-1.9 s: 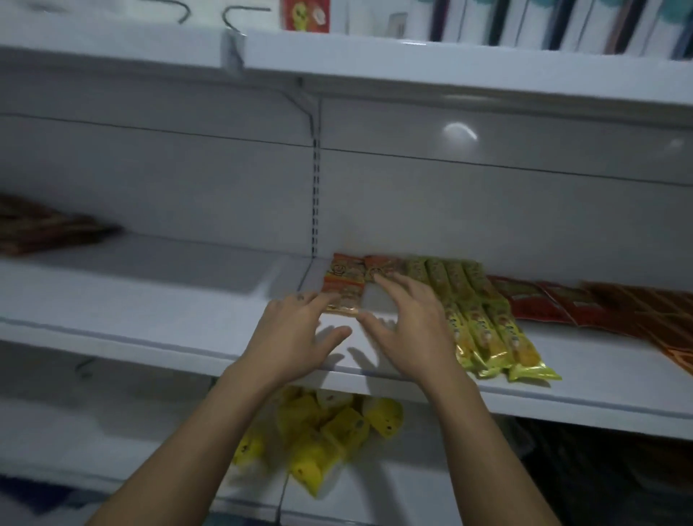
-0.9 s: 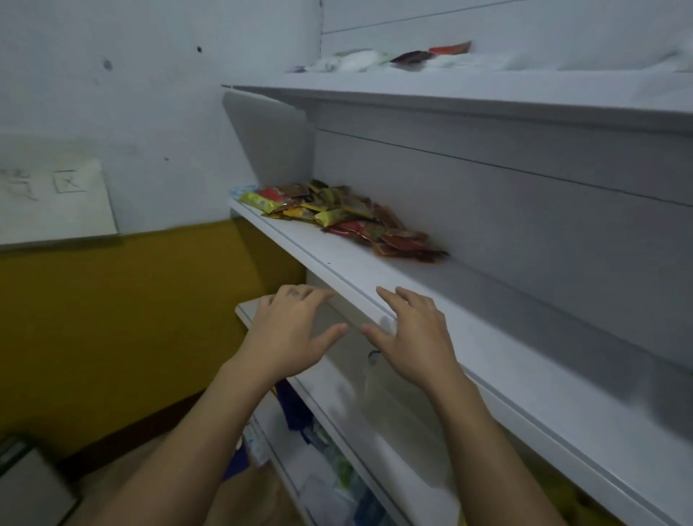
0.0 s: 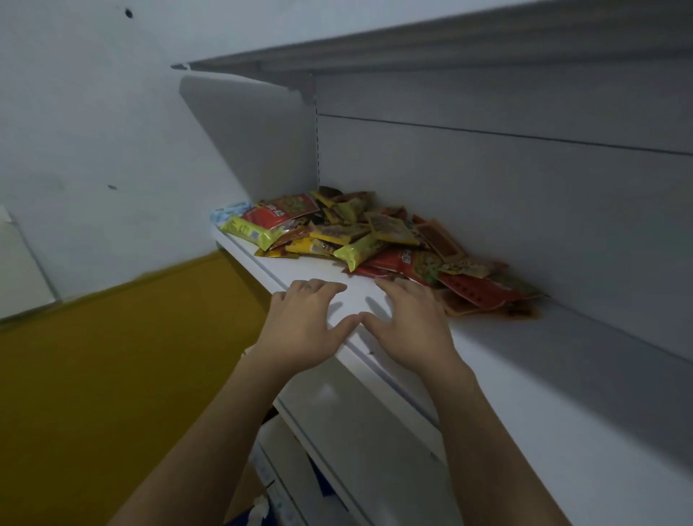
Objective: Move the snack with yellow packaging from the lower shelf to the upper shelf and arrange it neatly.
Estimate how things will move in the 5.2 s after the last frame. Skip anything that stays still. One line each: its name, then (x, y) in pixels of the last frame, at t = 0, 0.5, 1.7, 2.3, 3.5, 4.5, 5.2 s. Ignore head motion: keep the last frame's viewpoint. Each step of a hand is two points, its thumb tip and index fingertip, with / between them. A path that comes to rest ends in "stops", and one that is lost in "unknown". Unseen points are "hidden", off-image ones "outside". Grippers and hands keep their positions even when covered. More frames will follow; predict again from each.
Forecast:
long yellow-green snack bar: (360, 252) (360, 252) (351, 209) (373, 215) (400, 232) (393, 215) (478, 263)
long yellow-green snack bar: (349, 212) (349, 212) (349, 212) (349, 199) (360, 216) (375, 219) (439, 260)
left hand: (363, 308)/(346, 277) (361, 266)/(355, 244) (332, 222)/(339, 212) (353, 214)/(356, 197) (347, 228)/(339, 226) (357, 228)/(359, 215) (427, 268)/(436, 250)
right hand: (360, 307)/(376, 272) (366, 266)/(382, 237) (344, 213)/(360, 193) (365, 225)/(379, 214) (381, 272)/(402, 249) (366, 240)/(382, 239) (452, 286)/(490, 259)

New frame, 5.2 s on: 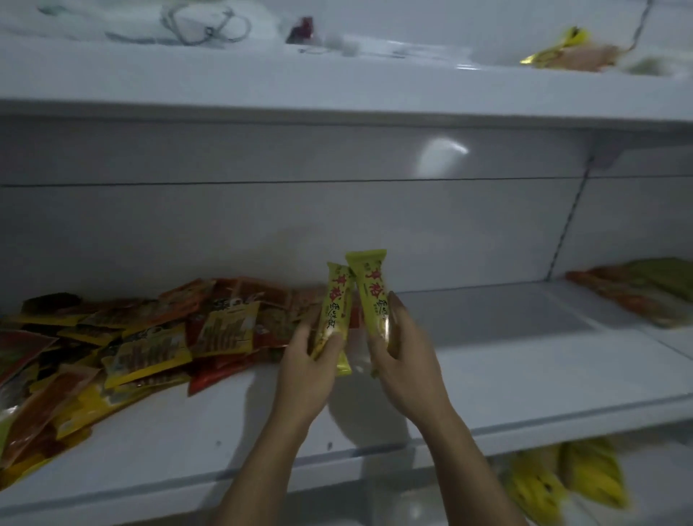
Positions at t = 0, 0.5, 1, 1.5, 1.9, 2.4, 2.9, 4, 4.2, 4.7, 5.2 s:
long yellow-green snack bar: (372, 298) (589, 351) outside outside outside outside outside outside stops
long yellow-green snack bar: (335, 312) (576, 364) outside outside outside outside outside outside outside outside outside
left hand: (338, 326)/(332, 306) (570, 384)/(556, 344) outside outside outside outside outside outside outside outside/(685, 274) outside/(682, 278)
right hand: (371, 329)/(380, 290) (614, 408)/(624, 350) outside outside outside outside outside outside outside outside outside

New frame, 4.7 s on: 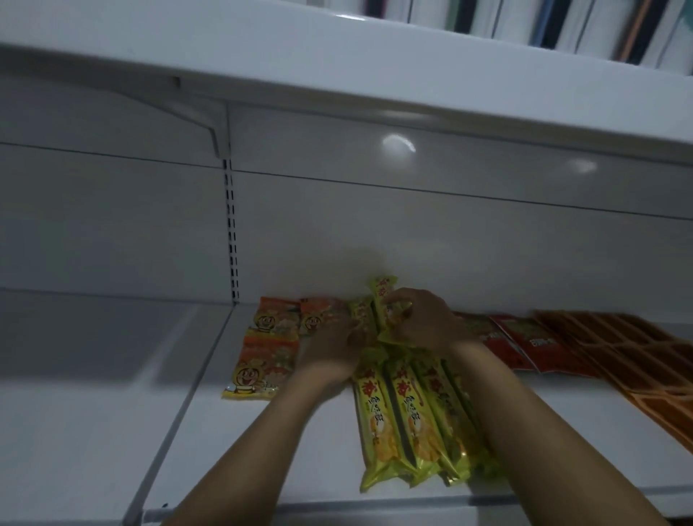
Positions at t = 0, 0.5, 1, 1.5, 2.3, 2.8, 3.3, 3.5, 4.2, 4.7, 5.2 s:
long yellow-green snack bar: (378, 421) (378, 421) (378, 421) (377, 406) (383, 412) stops
left hand: (357, 330)/(357, 318) (359, 330)/(363, 324) (370, 372)/(367, 354) (406, 427)/(389, 390) (393, 430)/(375, 383) (72, 454)/(66, 379) outside unknown
right hand: (397, 328)/(380, 298) (384, 329)/(374, 306) (427, 389)/(431, 361) (450, 425)/(451, 395) (425, 421)/(438, 368) (107, 446)/(162, 354) outside unknown

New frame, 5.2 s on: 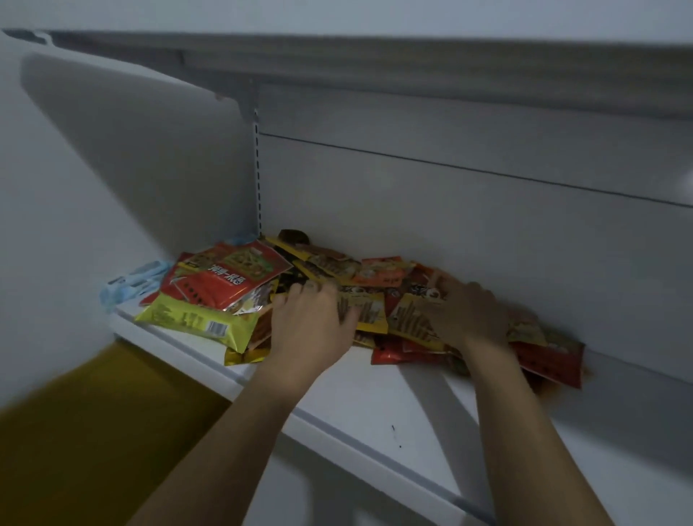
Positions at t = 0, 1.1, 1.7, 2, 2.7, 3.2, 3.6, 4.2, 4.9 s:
yellow biscuit-stick packet: (363, 309) (361, 312) (363, 308) (412, 327) outside hidden hidden outside outside
yellow biscuit-stick packet: (417, 317) (415, 315) (425, 333) (474, 351) outside hidden hidden outside outside
left hand: (357, 302)/(335, 285) (350, 312)/(355, 293) (367, 320)/(366, 278) (406, 345)/(406, 305) outside unknown
right hand: (417, 295)/(437, 289) (405, 327)/(423, 286) (423, 342)/(432, 315) (475, 360)/(483, 333) outside unknown

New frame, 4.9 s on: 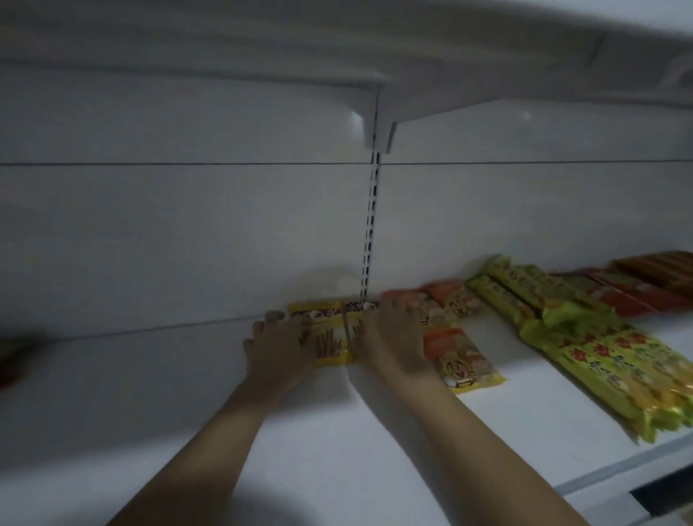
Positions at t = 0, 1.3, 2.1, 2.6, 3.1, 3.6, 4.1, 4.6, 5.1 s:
yellow biscuit-stick packet: (363, 325) (373, 311) (378, 319) stops
left hand: (312, 333)/(309, 321) (343, 355)/(342, 331) (254, 361)/(242, 328) outside outside outside outside outside outside
right hand: (368, 326)/(370, 318) (367, 333)/(357, 312) (267, 342)/(276, 292) outside/(8, 358) outside outside outside outside outside

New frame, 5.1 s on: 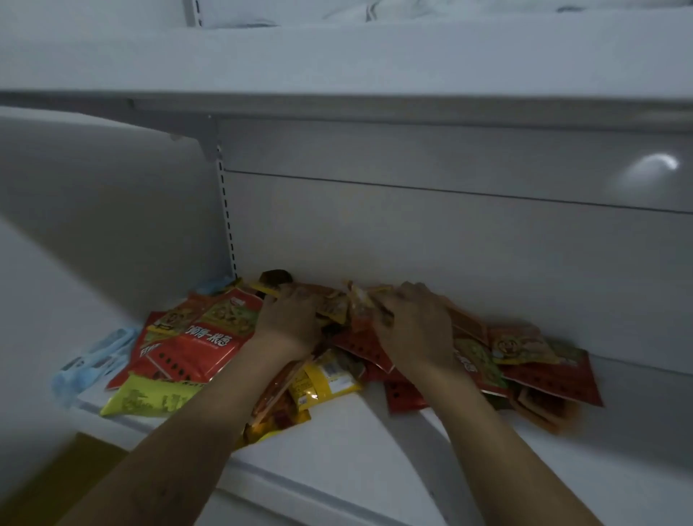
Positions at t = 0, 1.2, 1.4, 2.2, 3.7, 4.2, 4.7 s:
pair of yellow biscuit-stick packets: (328, 307) (376, 337) (375, 346) (378, 354) outside outside outside
yellow biscuit-stick packet: (366, 303) (432, 319) (427, 341) (434, 354) outside hidden outside
left hand: (329, 320)/(326, 287) (375, 383)/(381, 360) (418, 374)/(388, 385) (397, 368)/(366, 313) outside outside outside
right hand: (378, 307)/(375, 305) (454, 339)/(428, 310) (427, 374)/(417, 334) (430, 360)/(443, 328) outside unknown

